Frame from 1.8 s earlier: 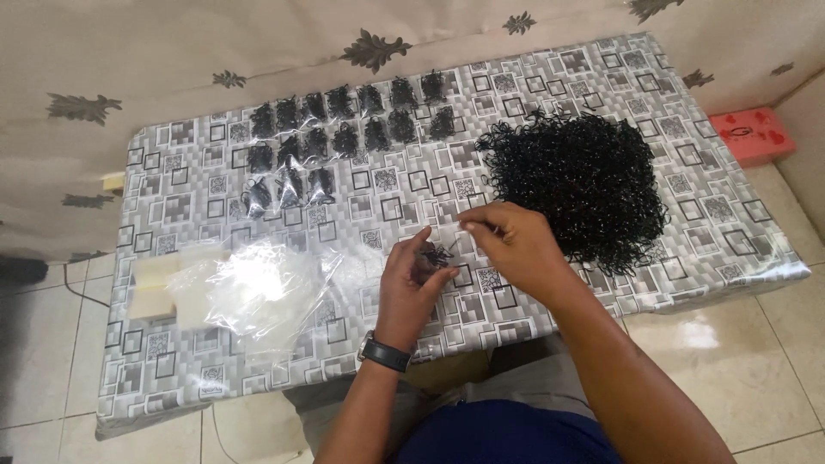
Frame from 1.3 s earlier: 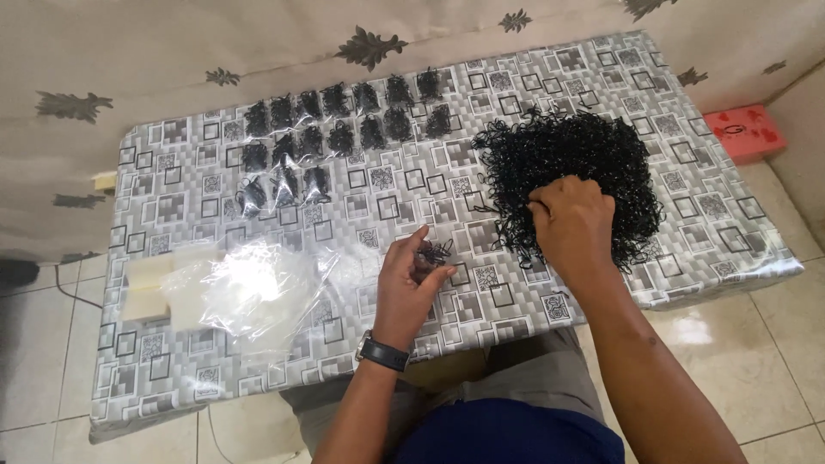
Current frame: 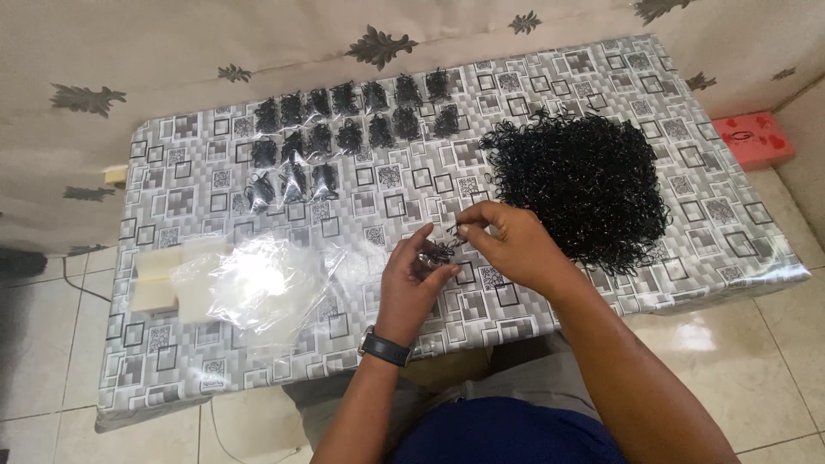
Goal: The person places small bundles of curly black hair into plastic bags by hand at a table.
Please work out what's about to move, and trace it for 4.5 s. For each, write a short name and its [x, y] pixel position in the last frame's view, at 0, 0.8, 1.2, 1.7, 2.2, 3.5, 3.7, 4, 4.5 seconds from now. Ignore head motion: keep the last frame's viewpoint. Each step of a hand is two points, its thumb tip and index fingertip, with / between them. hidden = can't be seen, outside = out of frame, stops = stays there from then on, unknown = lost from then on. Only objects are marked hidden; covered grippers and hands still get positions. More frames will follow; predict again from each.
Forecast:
left hand: [459, 269]/[431, 224] [455, 273]/[436, 232] [453, 274]/[436, 231] [455, 276]/[440, 233] stops
right hand: [466, 231]/[455, 223] [467, 223]/[454, 223] [466, 224]/[454, 223] [462, 244]/[452, 238] [479, 221]/[471, 213] [461, 232]/[447, 238] [469, 236]/[445, 235] [467, 238]/[442, 234] [480, 253]/[478, 237]

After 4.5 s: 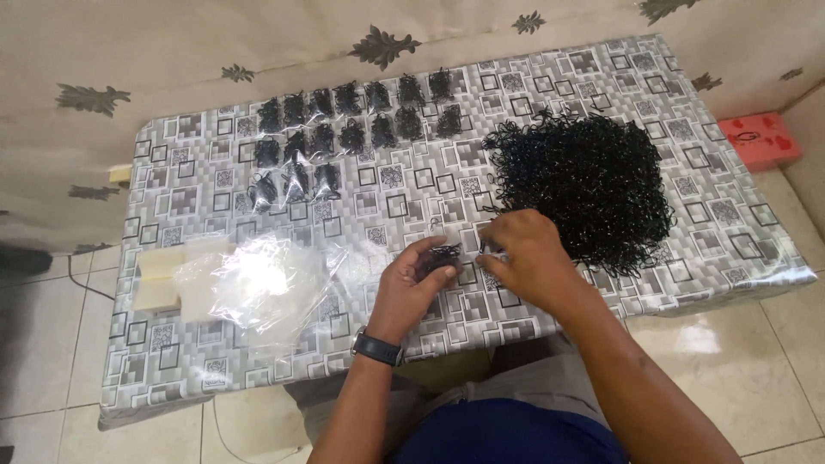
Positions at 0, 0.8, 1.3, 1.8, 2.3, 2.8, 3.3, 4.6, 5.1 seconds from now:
right hand: [484, 255]/[482, 239] [528, 221]/[523, 218] [476, 228]/[473, 216] [470, 231]/[448, 230] [510, 269]/[509, 262] [527, 233]/[519, 227] [473, 234]/[471, 222] [484, 260]/[477, 261] [481, 240]/[474, 223]

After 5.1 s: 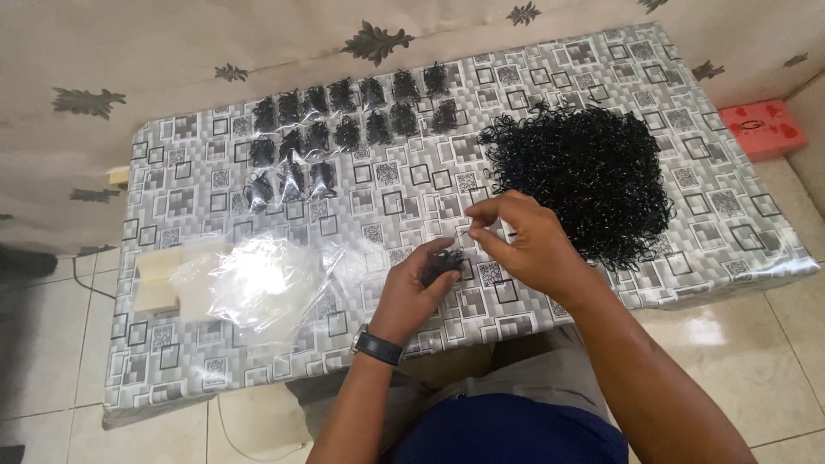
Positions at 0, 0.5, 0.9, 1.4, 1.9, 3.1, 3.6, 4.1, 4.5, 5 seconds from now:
small clear bag of curly black hair: [442, 263] [442, 261] [438, 255] [437, 253] [435, 259] [438, 259] [400, 233] [351, 177] stops
left hand: [461, 276]/[457, 238] [459, 277]/[453, 236] [447, 260]/[449, 250] [446, 260]/[445, 243] [457, 272]/[445, 238] [458, 277]/[446, 233] [406, 232]/[403, 220] [354, 180]/[319, 150] [401, 218]/[382, 191] [414, 316]/[396, 280]
right hand: [477, 234]/[468, 217] [477, 229]/[460, 222] [493, 239]/[494, 224] [518, 215]/[513, 209] [508, 224]/[505, 207] [491, 226]/[477, 221] [467, 258]/[474, 234] stops

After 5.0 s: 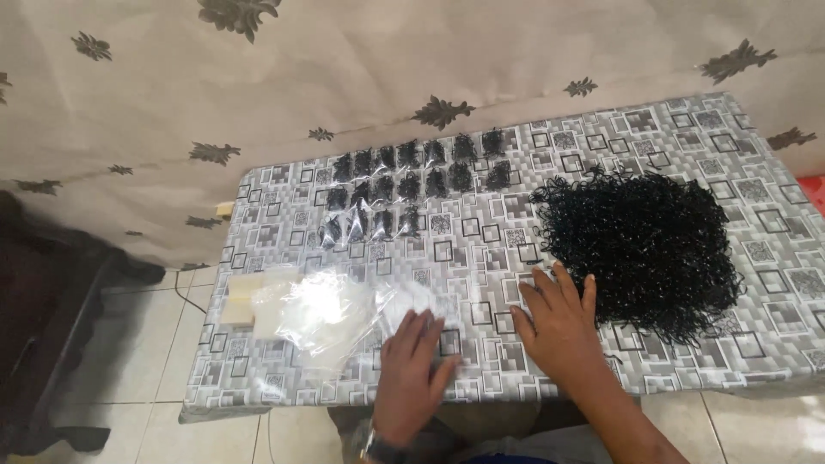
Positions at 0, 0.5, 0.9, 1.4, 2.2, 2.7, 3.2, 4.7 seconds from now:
empty clear plastic bag: hidden hidden hidden hidden hidden [338, 295] [417, 314] [435, 262]
left hand: [456, 357]/[442, 321] [450, 365]/[447, 344] [452, 366]/[447, 344] [450, 367]/[446, 345] [415, 335]/[408, 312] [375, 315]/[363, 287] [459, 346]/[459, 313] [464, 277]/[441, 243]
right hand: [515, 312]/[521, 288] [519, 314]/[523, 290] [519, 314]/[524, 290] [516, 314]/[518, 286] [507, 308]/[519, 274] [511, 295]/[532, 268] [512, 299]/[525, 265] [530, 286]/[545, 260]

